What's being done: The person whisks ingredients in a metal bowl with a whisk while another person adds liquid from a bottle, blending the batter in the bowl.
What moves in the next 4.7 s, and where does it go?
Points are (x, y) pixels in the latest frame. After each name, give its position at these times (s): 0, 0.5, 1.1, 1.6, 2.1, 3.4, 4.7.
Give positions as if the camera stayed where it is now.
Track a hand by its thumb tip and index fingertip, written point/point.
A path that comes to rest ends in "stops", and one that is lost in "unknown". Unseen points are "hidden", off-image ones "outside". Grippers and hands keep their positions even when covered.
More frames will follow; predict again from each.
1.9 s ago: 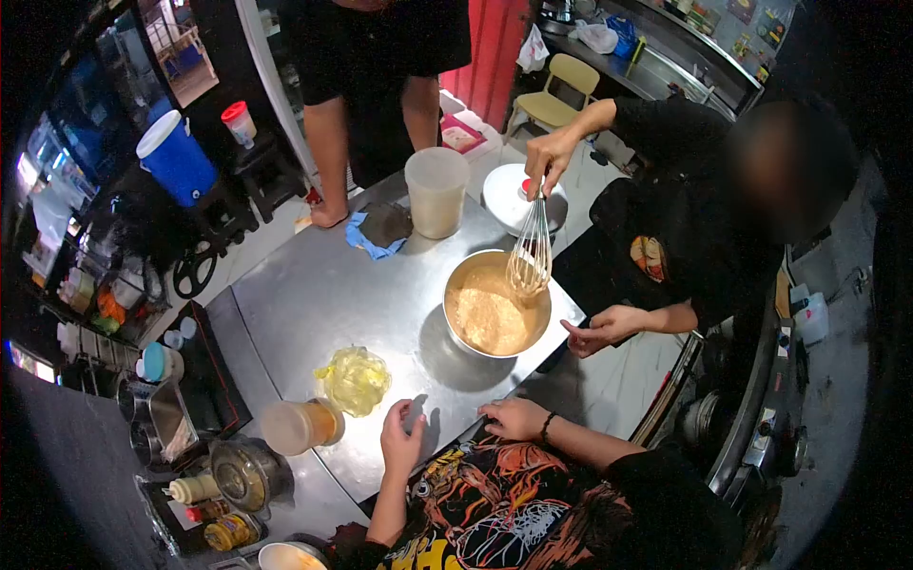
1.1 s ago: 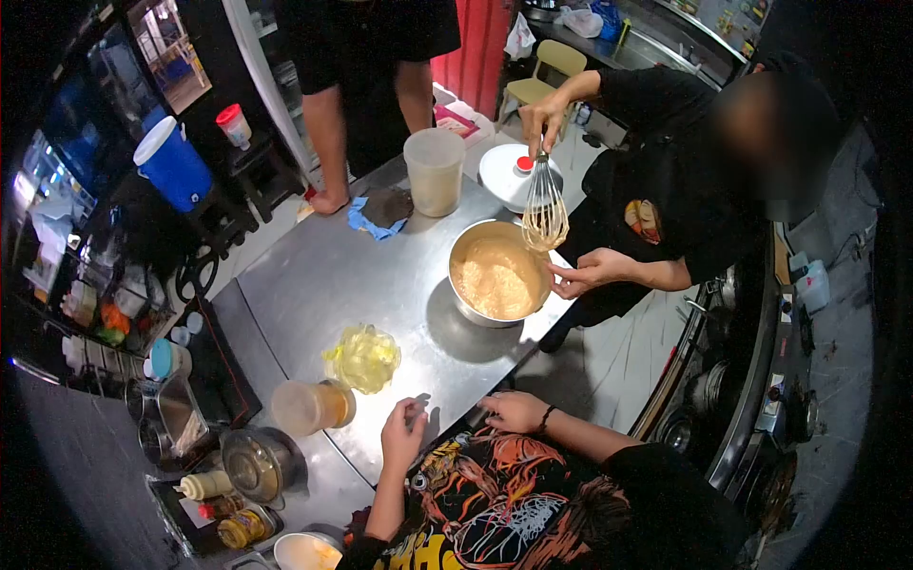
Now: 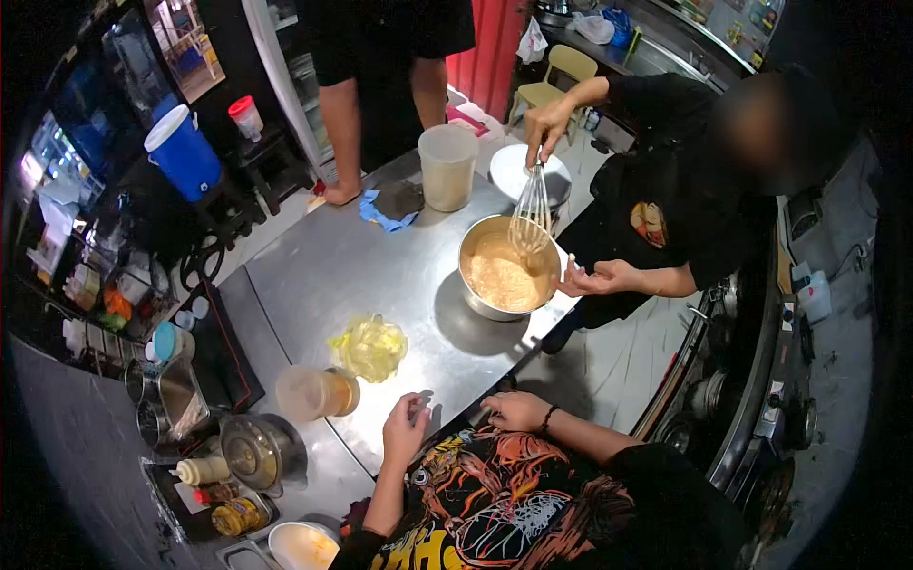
left hand: (427, 407)/(417, 395) (434, 408)/(425, 396) (444, 398)/(435, 385) (463, 398)/(455, 385) (492, 446)/(476, 451) (475, 450)/(456, 448) (473, 370)/(457, 347)
right hand: (492, 418)/(487, 402) (495, 420)/(489, 403) (501, 415)/(496, 399) (533, 403)/(532, 390) (612, 464)/(615, 464) (599, 452)/(603, 447) (553, 238)/(561, 225)

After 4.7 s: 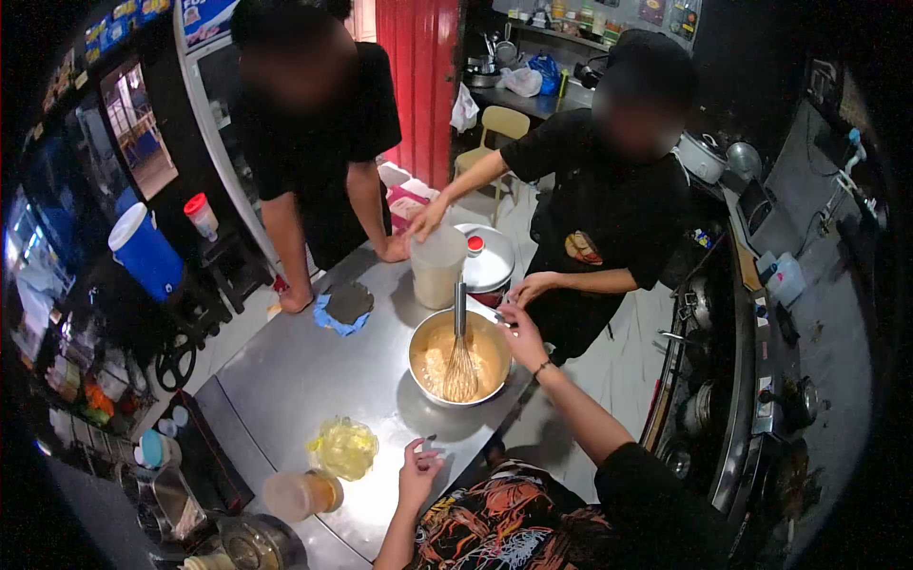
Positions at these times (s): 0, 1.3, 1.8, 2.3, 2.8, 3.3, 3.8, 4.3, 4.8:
wire whisk: (459, 352) (483, 376) (484, 380) (487, 382) (486, 386) (482, 389) (479, 393) (474, 395) (481, 391)
black and orange cloth: hidden hidden hidden hidden hidden hidden outside outside (338, 561)
left hand: (443, 457)/(424, 438) (458, 403)/(436, 395) (455, 405)/(433, 393) (456, 405)/(434, 392) (454, 405)/(432, 391) (456, 447)/(433, 418) (376, 562)/(341, 558) outside (385, 544)/(341, 532)
right hand: (497, 323)/(504, 307) (493, 342)/(498, 363) (497, 349)/(500, 367) (504, 356)/(507, 375) (509, 362)/(507, 378) (506, 367)/(504, 383) (513, 351)/(513, 373) (509, 355)/(512, 375) (517, 359)/(517, 379)

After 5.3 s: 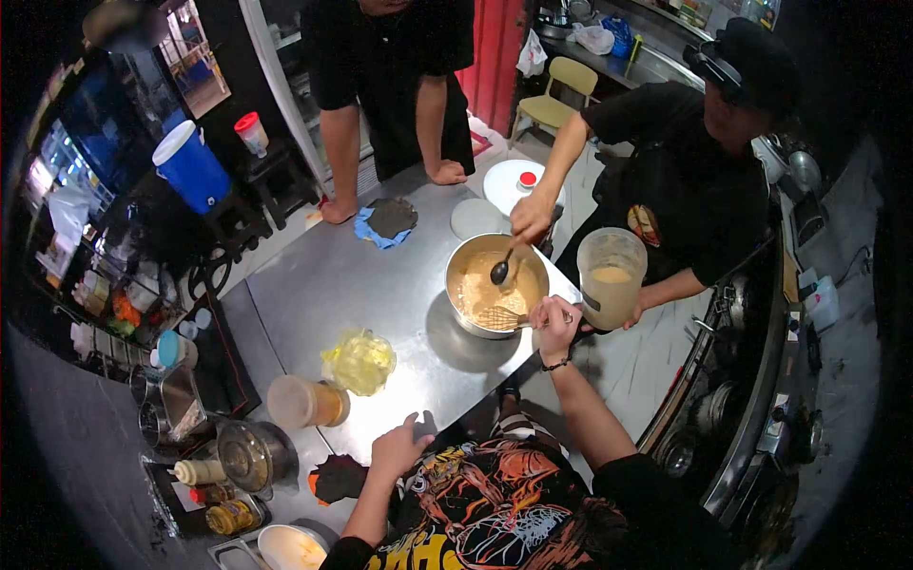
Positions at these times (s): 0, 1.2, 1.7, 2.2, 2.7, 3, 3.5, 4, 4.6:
metal mixing bowl: (496, 285) (496, 307) (464, 328) (458, 340) (454, 359) (454, 359) (448, 346) (468, 346) (470, 350)
wire whisk: (514, 319) (517, 284) (490, 325) (468, 321) (470, 339) (473, 339) (461, 358) (433, 361) (474, 370)
left hand: (433, 436)/(414, 411) (493, 352)/(471, 339) (459, 374)/(435, 364) (452, 389)/(430, 375) (439, 406)/(417, 394) (439, 406)/(417, 396) (440, 396)/(415, 388) (449, 397)/(430, 375) (455, 399)/(429, 384)
right hand: (548, 296)/(543, 316) (562, 243)/(562, 258) (521, 264)/(527, 286) (515, 275)/(514, 292) (503, 275)/(511, 293) (508, 278)/(516, 296) (498, 300)/(503, 320) (436, 342)/(439, 351) (526, 327)/(517, 347)

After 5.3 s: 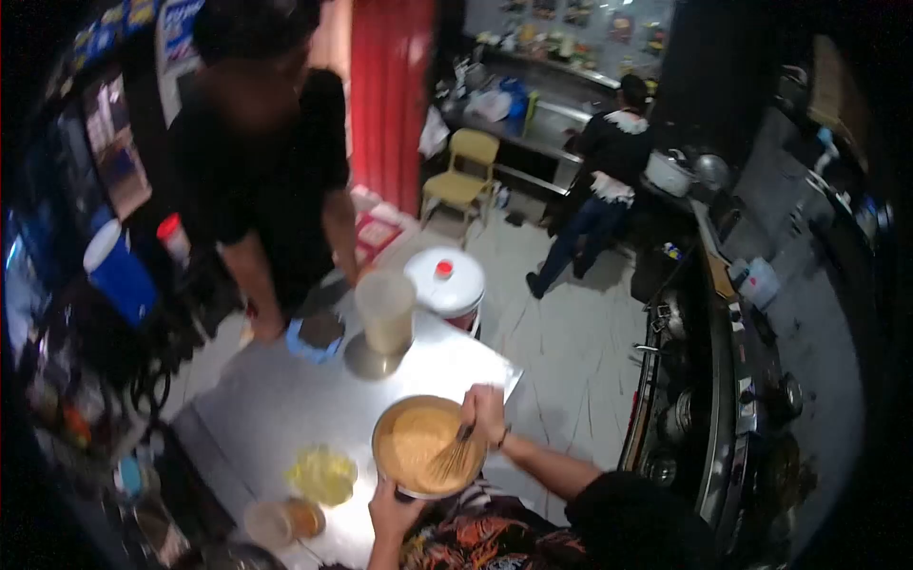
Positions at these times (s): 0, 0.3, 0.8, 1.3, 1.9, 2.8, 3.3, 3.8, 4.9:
wire whisk: (455, 452) (410, 453) (439, 453) (455, 444) (462, 444) (415, 463) (466, 436) (421, 451) (459, 443)
left hand: (430, 489)/(402, 471) (412, 481)/(403, 469) (426, 487)/(404, 472) (428, 492)/(405, 474) (435, 493)/(409, 478) (430, 486)/(409, 468) (435, 486)/(410, 472) (428, 484)/(411, 474) (441, 482)/(417, 464)
right hand: (471, 386)/(468, 404) (399, 495)/(396, 493) (464, 394)/(460, 411) (445, 391)/(443, 401) (461, 383)/(464, 394) (436, 463)/(446, 470) (460, 378)/(467, 391) (428, 502)/(438, 501) (481, 385)/(485, 399)

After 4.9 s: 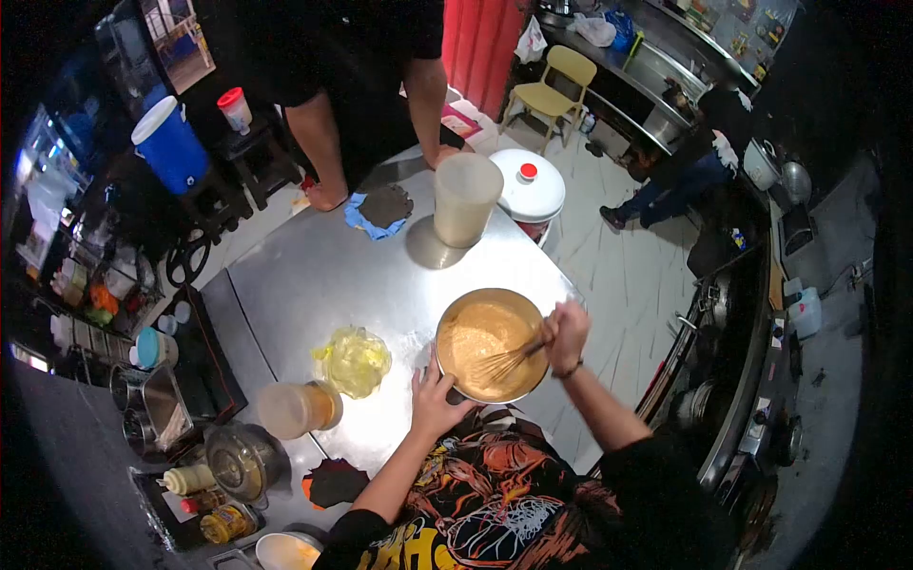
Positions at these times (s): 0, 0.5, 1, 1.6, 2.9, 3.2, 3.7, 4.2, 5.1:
wire whisk: (511, 359) (523, 330) (524, 348) (526, 343) (533, 355) (491, 346) (498, 364) (544, 348) (539, 344)
right hand: (552, 301)/(551, 318) (521, 271)/(525, 288) (548, 276)/(553, 297) (524, 253)/(528, 280) (568, 283)/(566, 314) (522, 302)/(516, 323) (536, 309)/(527, 328) (539, 271)/(537, 294) (516, 272)/(518, 293)

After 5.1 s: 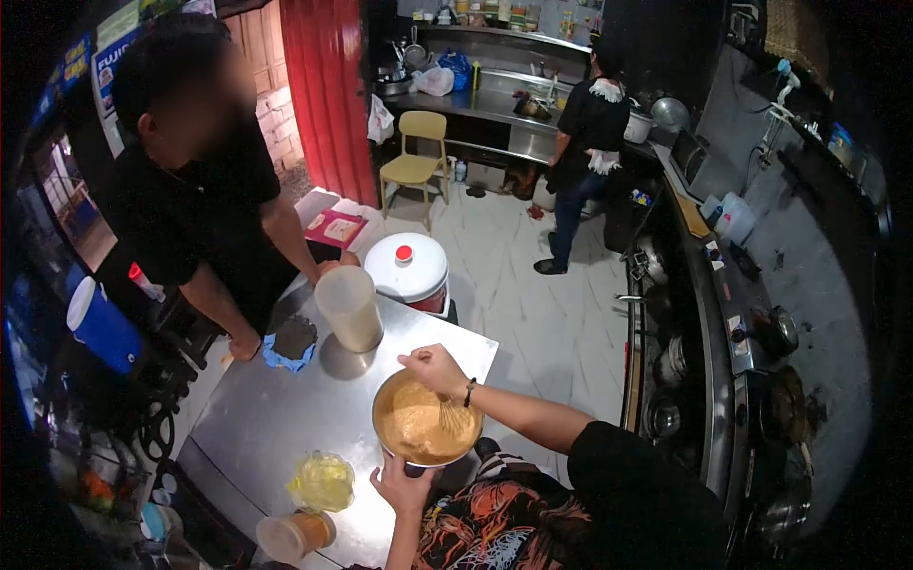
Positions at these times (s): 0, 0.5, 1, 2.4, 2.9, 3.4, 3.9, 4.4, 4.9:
metal mixing bowl: (427, 416) (436, 391) (440, 386) (433, 388) (434, 388) (436, 384) (435, 390) (446, 382) (444, 383)
wire whisk: (451, 409) (431, 391) (457, 382) (444, 356) (446, 357) (447, 356) (455, 356) (458, 358) (458, 372)
left hand: (438, 462)/(408, 452) (449, 446)/(418, 437) (453, 437)/(426, 442) (456, 436)/(429, 439) (458, 435)/(428, 438) (460, 434)/(430, 438) (450, 443)/(423, 443) (454, 440)/(425, 438) (425, 465)/(400, 458)
right hand: (400, 360)/(413, 376) (389, 417)/(399, 417) (425, 330)/(437, 348) (447, 310)/(460, 327) (451, 302)/(466, 320) (450, 309)/(458, 324) (451, 308)/(462, 328) (456, 311)/(466, 330) (475, 348)/(476, 367)

